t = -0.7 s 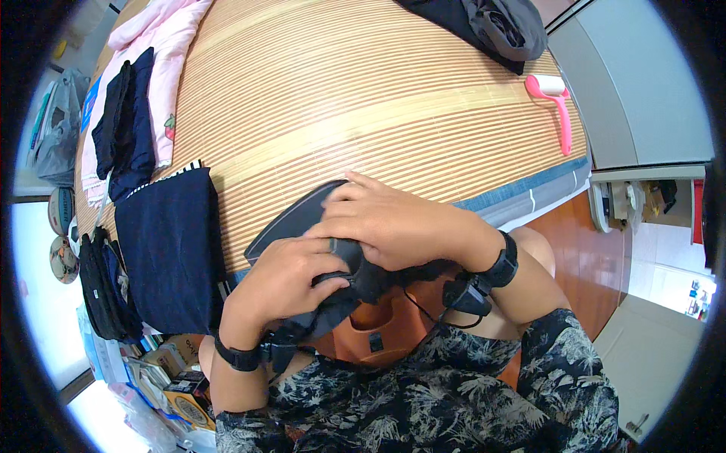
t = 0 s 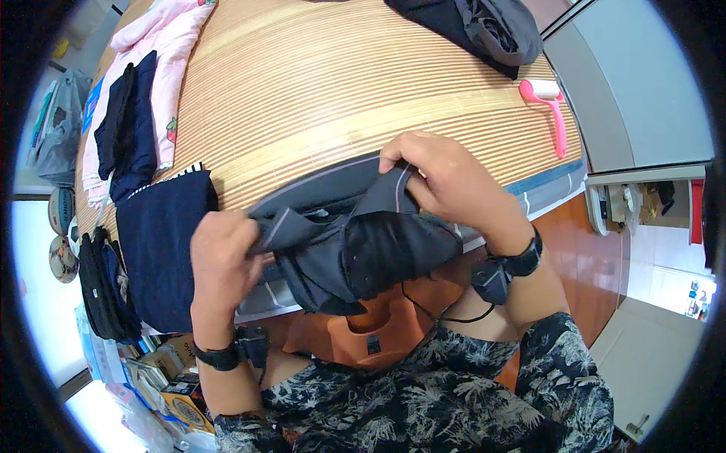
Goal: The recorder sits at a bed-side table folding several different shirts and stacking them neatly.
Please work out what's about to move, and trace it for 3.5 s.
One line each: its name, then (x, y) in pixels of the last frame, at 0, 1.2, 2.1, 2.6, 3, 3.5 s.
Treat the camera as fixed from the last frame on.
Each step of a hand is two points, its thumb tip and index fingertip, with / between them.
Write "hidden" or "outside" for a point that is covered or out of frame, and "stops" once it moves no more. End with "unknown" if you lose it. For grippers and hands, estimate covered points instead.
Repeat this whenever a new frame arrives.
dark gray garment: (352, 238) (314, 265) (346, 225) (341, 225) (330, 233) (340, 248)
left hand: (255, 250)/(245, 242) (281, 302)/(265, 288) (236, 198)/(254, 224) (242, 216)/(233, 178) (211, 199)/(242, 164) (279, 221)/(298, 208)
right hand: (398, 180)/(390, 162) (330, 170)/(357, 214) (394, 131)/(363, 127) (384, 142)/(361, 134) (373, 136)/(347, 148) (369, 137)/(337, 179)

